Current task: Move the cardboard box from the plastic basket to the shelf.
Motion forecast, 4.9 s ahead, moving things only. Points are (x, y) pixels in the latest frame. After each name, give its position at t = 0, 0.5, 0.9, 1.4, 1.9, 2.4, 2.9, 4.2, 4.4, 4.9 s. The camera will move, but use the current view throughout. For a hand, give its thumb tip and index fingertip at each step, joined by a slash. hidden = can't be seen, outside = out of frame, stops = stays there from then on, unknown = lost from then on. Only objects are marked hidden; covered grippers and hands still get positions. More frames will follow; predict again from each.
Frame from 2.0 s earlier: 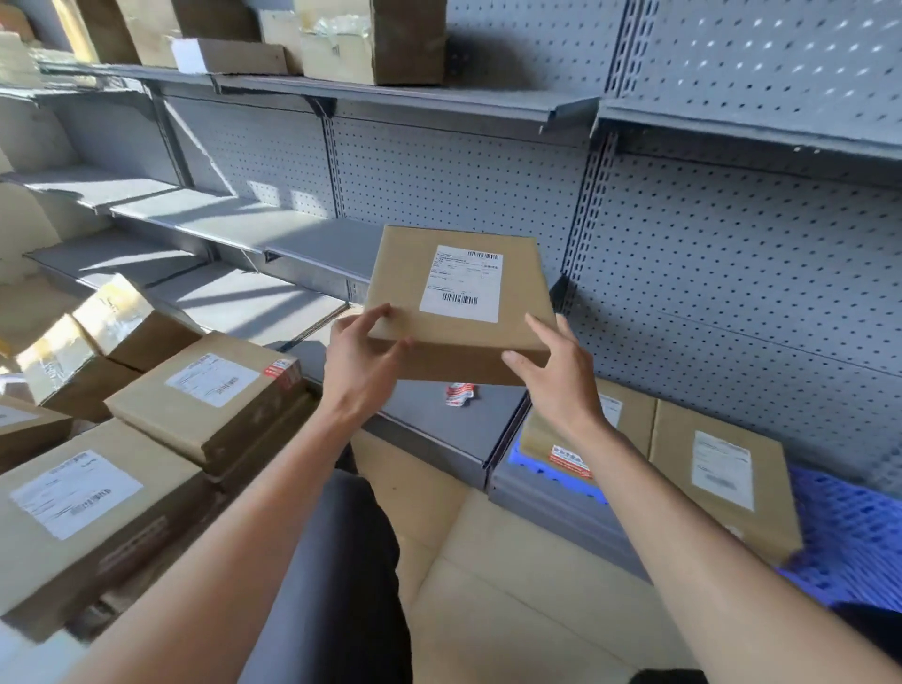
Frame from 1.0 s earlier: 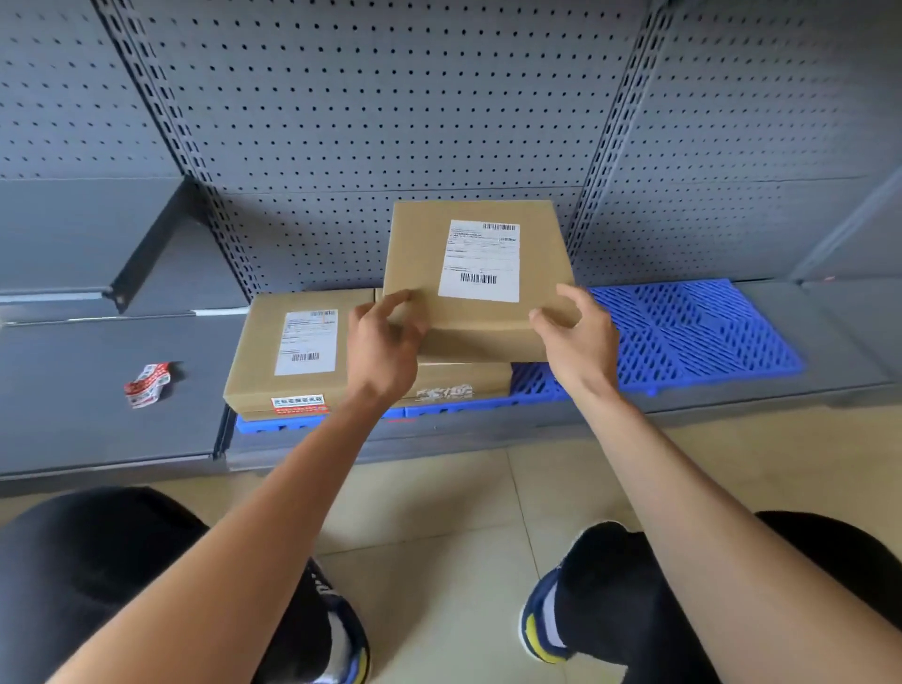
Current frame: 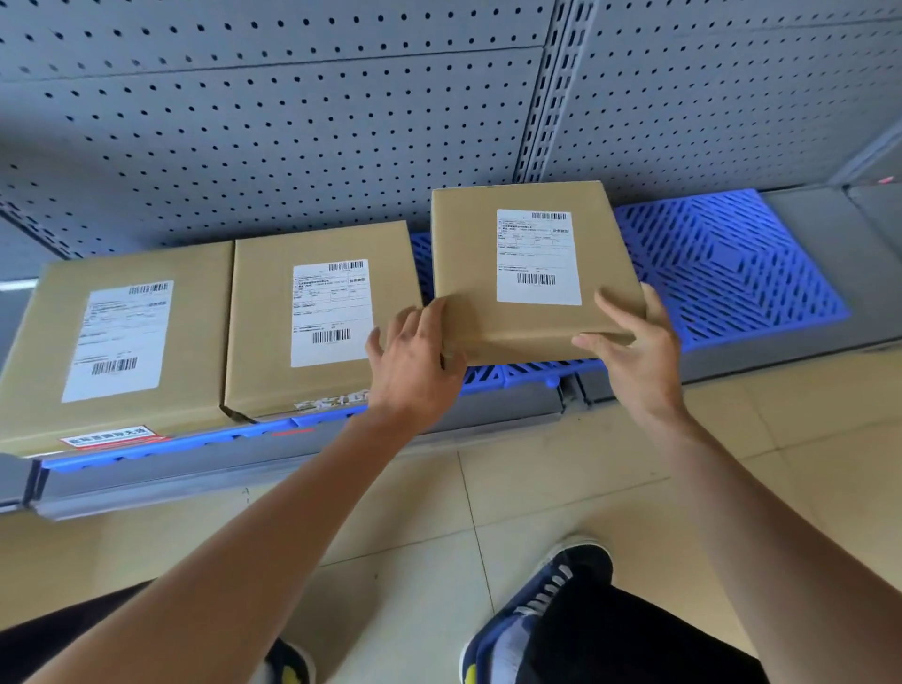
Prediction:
cardboard box with white label: (533, 268) (520, 283) (523, 284) (515, 286) (481, 307) stops
left hand: (452, 354)/(440, 301) (437, 373)/(443, 333) (432, 380)/(433, 324) (438, 384)/(434, 322) (426, 369)/(423, 323) (228, 401)/(223, 353) outside unknown
right hand: (576, 338)/(597, 297) (549, 342)/(558, 310) (495, 354)/(512, 317) (494, 356)/(509, 318) (482, 357)/(487, 328) (311, 370)/(312, 346) outside outside outside outside

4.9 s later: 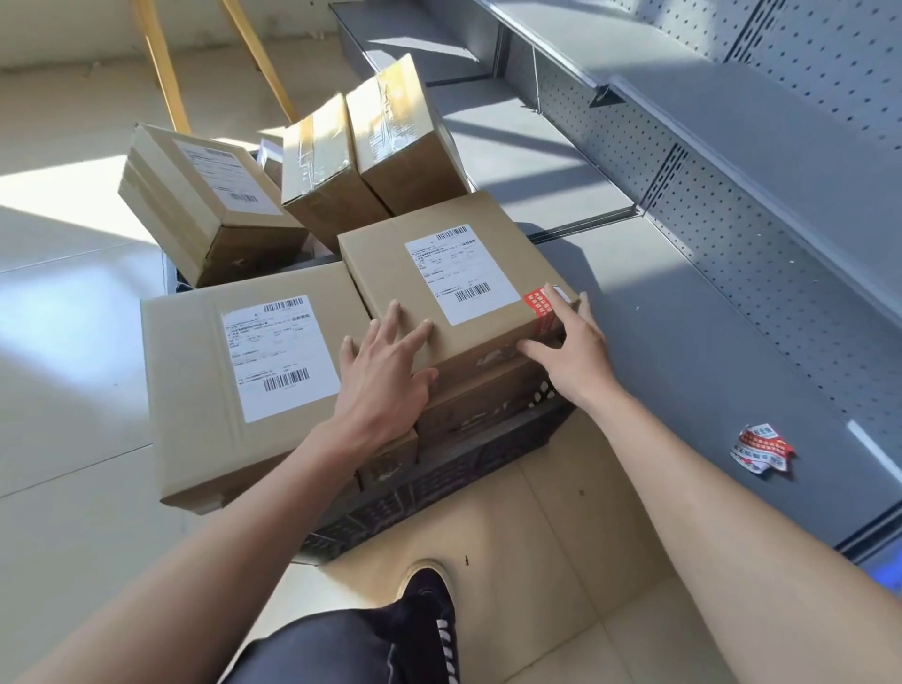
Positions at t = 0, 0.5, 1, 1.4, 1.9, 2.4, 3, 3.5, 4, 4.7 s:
cardboard box with red corner sticker: (458, 286) (490, 292) (653, 312) outside hidden hidden hidden hidden hidden hidden
left hand: (430, 367)/(429, 316) (463, 370)/(457, 313) (565, 435)/(604, 360) outside unknown
right hand: (521, 342)/(549, 287) (555, 355)/(591, 305) (742, 454)/(830, 373) outside unknown

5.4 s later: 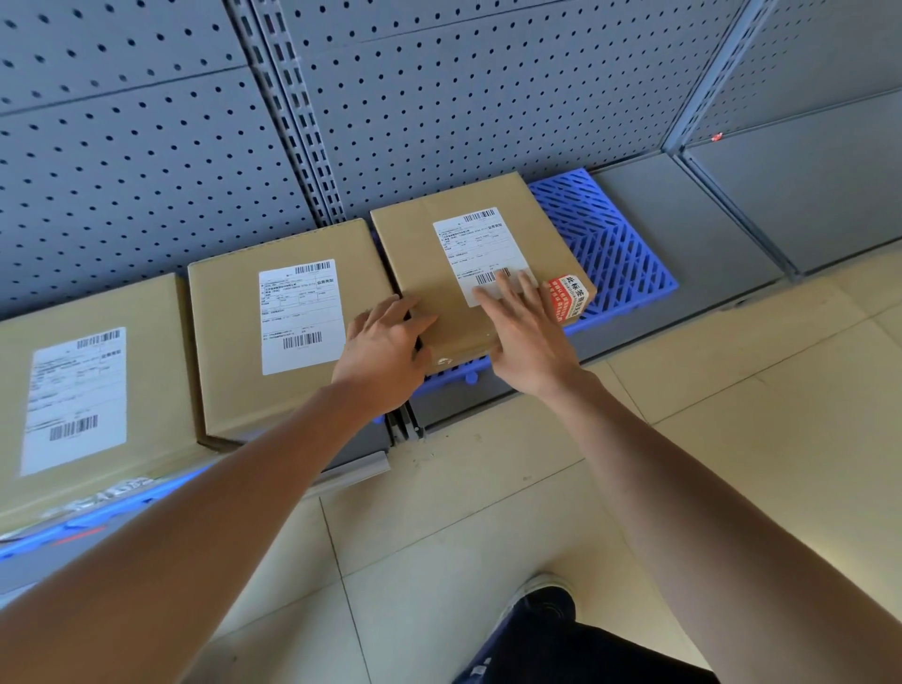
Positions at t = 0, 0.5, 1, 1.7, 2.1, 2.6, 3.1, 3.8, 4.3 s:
left hand: (423, 342)/(430, 309) (324, 370)/(326, 338) outside unknown
right hand: (499, 343)/(480, 288) (412, 363)/(400, 321) (41, 508)/(41, 450) outside unknown

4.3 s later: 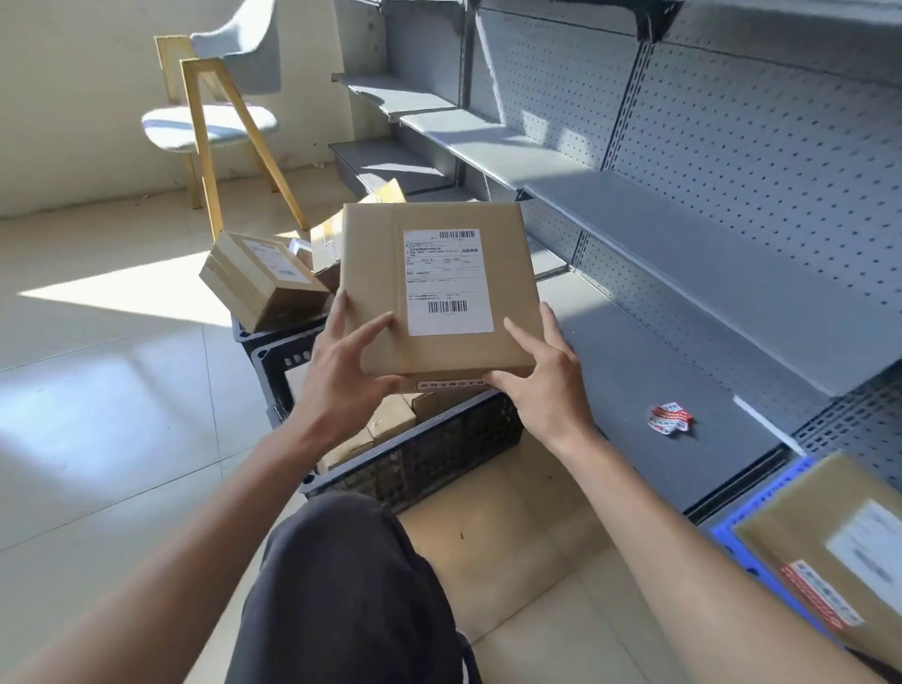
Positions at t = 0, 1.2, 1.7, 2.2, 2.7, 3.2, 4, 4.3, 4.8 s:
cardboard box with red side sticker: (441, 292) outside outside outside outside stops
left hand: (408, 381)/(390, 313) outside outside (842, 539)/(885, 508) (837, 532)/(891, 517) (840, 539)/(886, 515) (823, 488)/(868, 491) (818, 481)/(861, 508) (812, 482)/(851, 497)
right hand: (489, 375)/(507, 317) outside outside outside outside outside outside outside outside

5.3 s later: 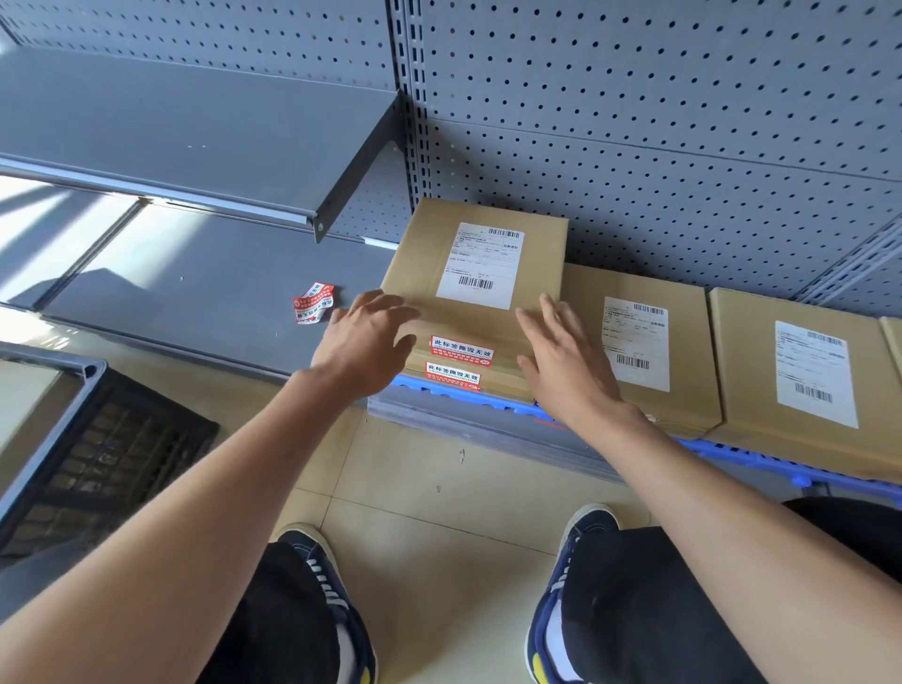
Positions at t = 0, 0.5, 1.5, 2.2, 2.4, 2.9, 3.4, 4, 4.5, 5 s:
cardboard box with white label: (25, 409) (25, 409) (25, 409) (17, 430) (9, 432) outside outside outside (174, 179) (505, 187)
left hand: (413, 333)/(419, 306) (259, 338)/(269, 309) outside outside outside outside outside outside (44, 352)/outside (423, 308)/(411, 192)
right hand: (525, 353)/(524, 306) (383, 330)/(376, 288) outside (23, 440)/outside (14, 440)/(3, 389) outside outside outside (189, 329)/(222, 192) (547, 326)/(594, 218)

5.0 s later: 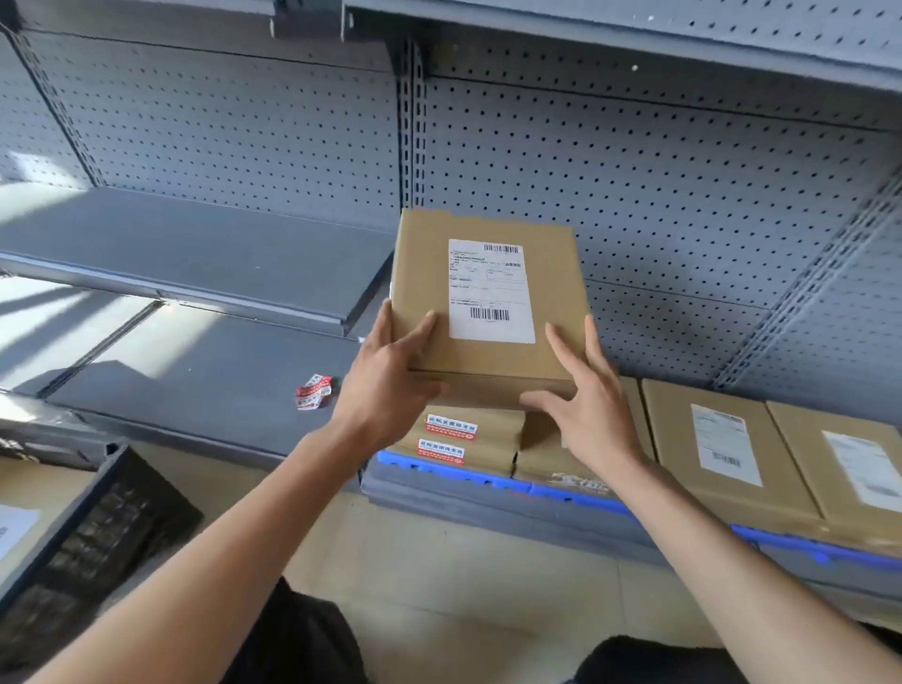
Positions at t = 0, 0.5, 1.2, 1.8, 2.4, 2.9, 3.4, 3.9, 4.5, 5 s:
cardboard box with white label: (488, 305) (606, 333) (612, 371) (605, 390) (604, 394) (604, 394) (604, 394) hidden hidden hidden
left hand: (437, 383)/(432, 307) (555, 393)/(553, 326) (573, 406)/(552, 370) (549, 422)/(536, 392) (549, 428)/(542, 387) (535, 420)/(530, 391) (343, 397)/(334, 364) outside outside outside
right hand: (522, 395)/(547, 325) (632, 420)/(657, 367) (644, 450)/(658, 401) (637, 459)/(648, 416) (627, 454)/(649, 412) (590, 427)/(592, 412) (388, 385)/(377, 362) (13, 455)/outside outside outside

